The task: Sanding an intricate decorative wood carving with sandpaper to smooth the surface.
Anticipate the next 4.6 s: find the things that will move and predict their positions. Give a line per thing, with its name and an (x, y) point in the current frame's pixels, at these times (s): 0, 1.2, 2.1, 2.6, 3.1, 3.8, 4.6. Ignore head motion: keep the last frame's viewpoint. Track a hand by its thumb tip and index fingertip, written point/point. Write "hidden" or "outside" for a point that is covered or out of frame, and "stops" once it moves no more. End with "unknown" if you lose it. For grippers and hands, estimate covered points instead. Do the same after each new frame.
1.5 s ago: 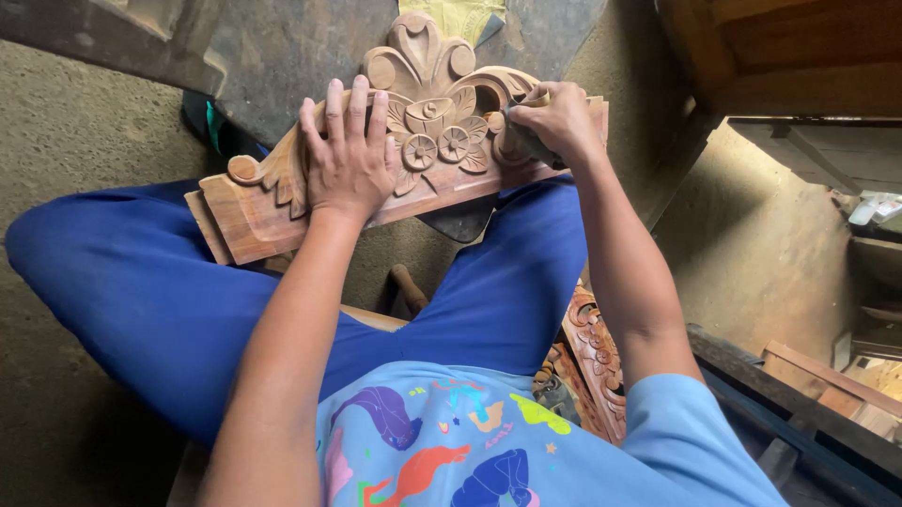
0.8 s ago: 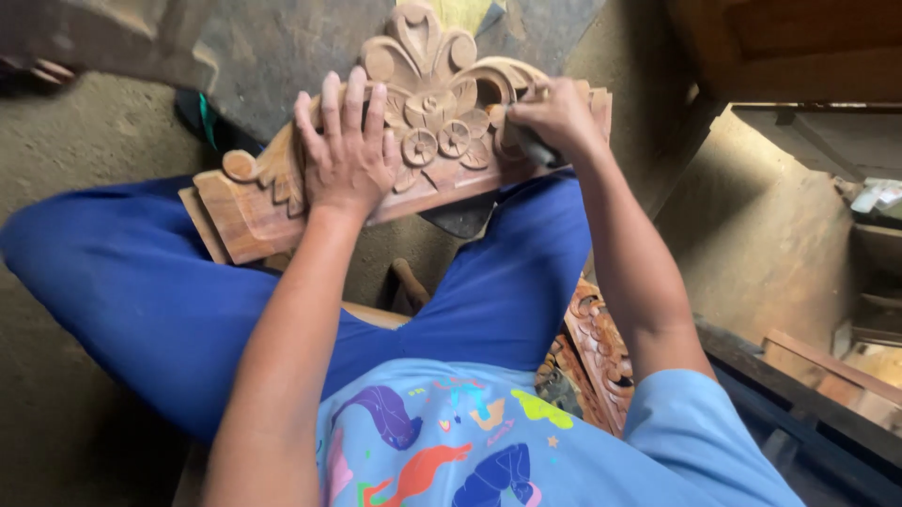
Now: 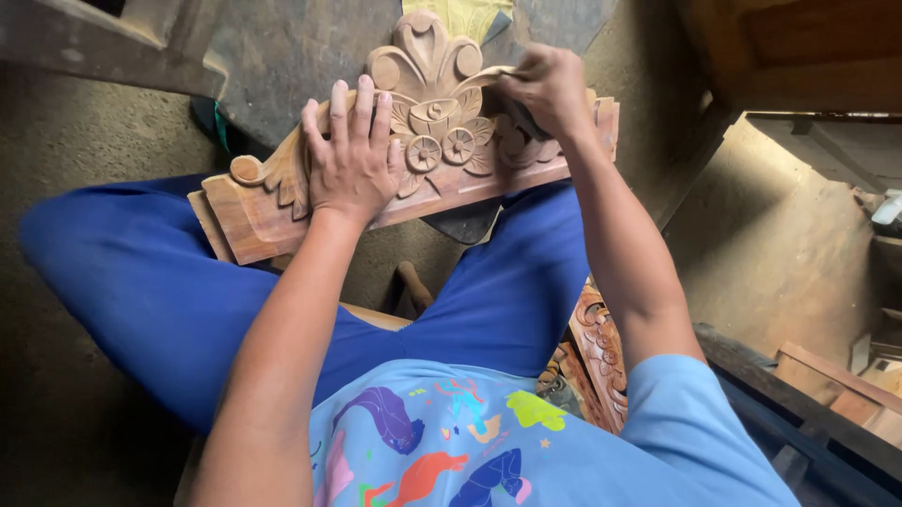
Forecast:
unvarnished floral wood carving: (428, 148) (430, 163) (468, 183) (530, 213) (530, 213) (492, 170) (490, 147)
folded grey sandpaper: (519, 113) (507, 139) (550, 169) (543, 302) (485, 304) (568, 173) (612, 127)
left hand: (396, 141)/(380, 90) (397, 146)/(382, 98) (406, 153)/(398, 104) (506, 343)/(542, 306) (475, 322)/(449, 313) (338, 192)/(290, 147) (334, 149)/(280, 109)
right hand: (501, 82)/(519, 79) (489, 97)/(510, 100) (540, 160)/(592, 138) (548, 270)/(562, 264) (476, 316)/(489, 317) (546, 184)/(555, 165) (605, 144)/(610, 124)

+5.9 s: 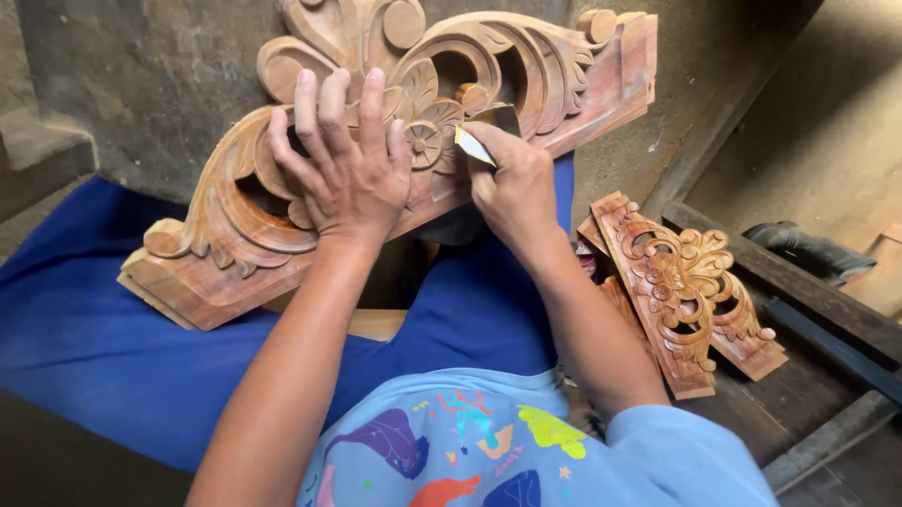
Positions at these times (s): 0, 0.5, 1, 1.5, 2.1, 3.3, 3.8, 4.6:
unvarnished floral wood carving: (395, 149) (394, 149) (401, 79) (351, 127) (320, 141) (324, 158) (333, 166) (367, 191)
folded grey sandpaper: (478, 144) (503, 140) (521, 155) (493, 140) (487, 135) (471, 137) (474, 133) (500, 157)
left hand: (394, 119)/(371, 68) (394, 129)/(369, 75) (397, 111)/(374, 68) (396, 112)/(376, 74) (395, 110)/(374, 70) (392, 115)/(371, 70) (395, 115)/(375, 73) (416, 128)/(387, 81)
right hand: (480, 165)/(468, 125) (513, 167)/(483, 115) (493, 160)/(536, 124) (472, 141)/(480, 133) (475, 138)/(471, 127) (471, 148)/(467, 115) (467, 132)/(462, 111) (503, 167)/(504, 168)

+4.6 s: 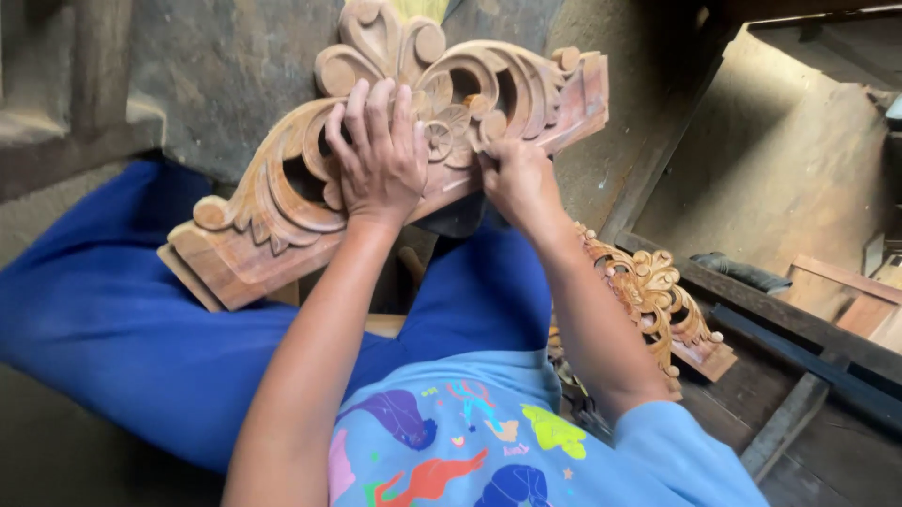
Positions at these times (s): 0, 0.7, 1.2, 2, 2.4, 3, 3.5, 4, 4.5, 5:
unvarnished floral wood carving: (403, 149) (398, 154) (399, 158) (399, 139) (414, 131) (422, 114) (411, 122) (409, 124) (406, 120) (399, 126)
folded grey sandpaper: (486, 155) (497, 179) (493, 209) (543, 192) (524, 160) (493, 174) (504, 163) (507, 159) (485, 189) (492, 191)
left hand: (419, 126)/(399, 84) (411, 128)/(394, 84) (407, 131)/(393, 94) (432, 211)/(447, 162) (463, 204)/(460, 154) (468, 100)/(467, 65) (467, 99)/(464, 63) (464, 100)/(462, 61) (457, 100)/(461, 52) (446, 98)/(449, 53)
right hand: (489, 164)/(489, 165) (503, 166)/(492, 157) (482, 205)/(470, 184) (533, 169)/(542, 164) (517, 139)/(528, 152) (504, 141)/(509, 157) (513, 127)/(523, 148) (521, 123)/(532, 144) (497, 153)/(498, 155) (507, 155)/(510, 157)

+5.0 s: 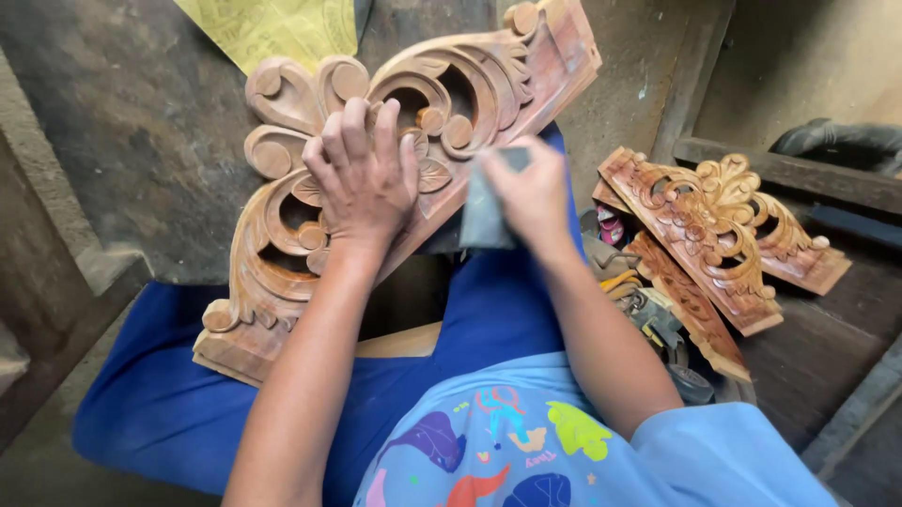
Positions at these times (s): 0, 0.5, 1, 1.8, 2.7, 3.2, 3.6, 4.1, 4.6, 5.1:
unvarnished floral wood carving: (369, 189) (370, 187) (366, 188) (355, 196) (330, 155) (315, 113) (304, 88) (298, 120) (282, 129) (271, 137)
folded grey sandpaper: (488, 201) (535, 97) (557, 97) (451, 212) (375, 216) (196, 229) (201, 151) (176, 178) (172, 229) (175, 230)
left hand: (403, 136)/(382, 98) (401, 131)/(382, 93) (396, 128)/(371, 83) (389, 265)/(363, 233) (243, 299)/(197, 297) (160, 276)/(203, 268) (157, 251)/(202, 240) (144, 272)/(193, 242) (131, 282)/(178, 241) (131, 279)/(186, 241)
right hand: (487, 161)/(494, 158) (552, 81)/(536, 76) (533, 111)/(524, 85) (455, 216)/(431, 205) (389, 215)/(361, 218) (231, 255)/(176, 263) (260, 162)/(184, 178) (208, 195)/(148, 204) (167, 264)/(180, 215) (173, 246)/(178, 216)

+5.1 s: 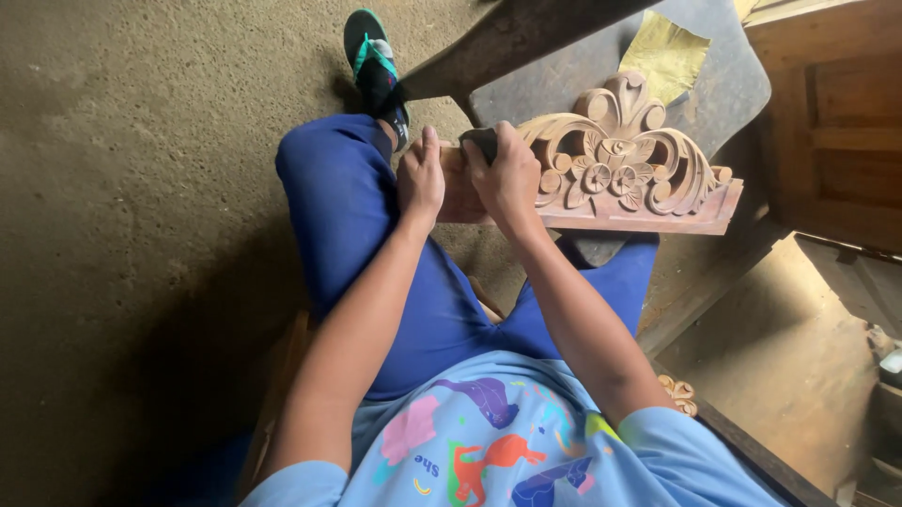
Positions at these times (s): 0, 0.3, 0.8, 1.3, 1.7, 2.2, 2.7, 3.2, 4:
unvarnished floral wood carving: (603, 176) (603, 176) (582, 176) (583, 191) (597, 194) (614, 208) (599, 211) stops
folded grey sandpaper: (479, 144) (472, 146) (609, 142) (585, 127) (606, 217) (665, 237) (536, 252) (578, 242) (655, 272)
left hand: (427, 130)/(447, 150) (429, 129)/(447, 150) (424, 127)/(440, 146) (433, 142)/(439, 158) (433, 146)/(438, 160) (480, 163)/(476, 143) (519, 208)/(527, 170) (521, 227)/(532, 194) (520, 224)/(537, 186)
right hand: (465, 146)/(492, 142) (459, 144)/(481, 142) (600, 138)/(602, 147) (590, 144)/(583, 118) (603, 221)/(617, 197) (650, 238)/(653, 212) (517, 266)/(512, 235) (571, 229)/(589, 223) (657, 273)/(653, 265)

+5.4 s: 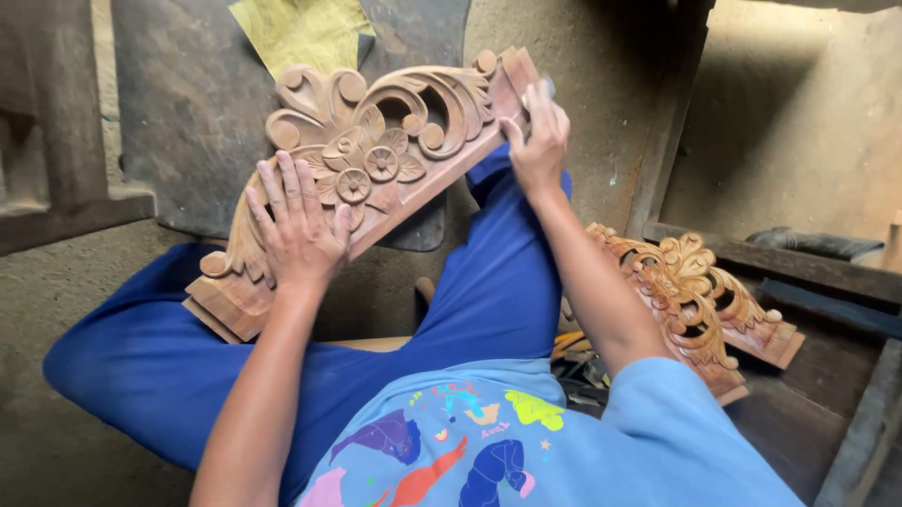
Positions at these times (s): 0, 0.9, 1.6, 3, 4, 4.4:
unvarnished floral wood carving: (361, 173) (335, 159) (335, 163) (305, 150) (339, 153) (332, 156)
folded grey sandpaper: (540, 96) (484, 54) (366, 56) (268, 110) (308, 70) (307, 118)
left hand: (349, 209)/(297, 160) (319, 180)/(256, 136) (321, 181)/(255, 137) (227, 179)/(187, 147) (224, 217)/(196, 198) (208, 216)/(197, 195)
right hand: (504, 123)/(531, 88) (465, 57)/(447, 58) (355, 74)/(323, 36) (290, 144)/(246, 139) (311, 86)/(282, 75) (311, 129)/(276, 114)

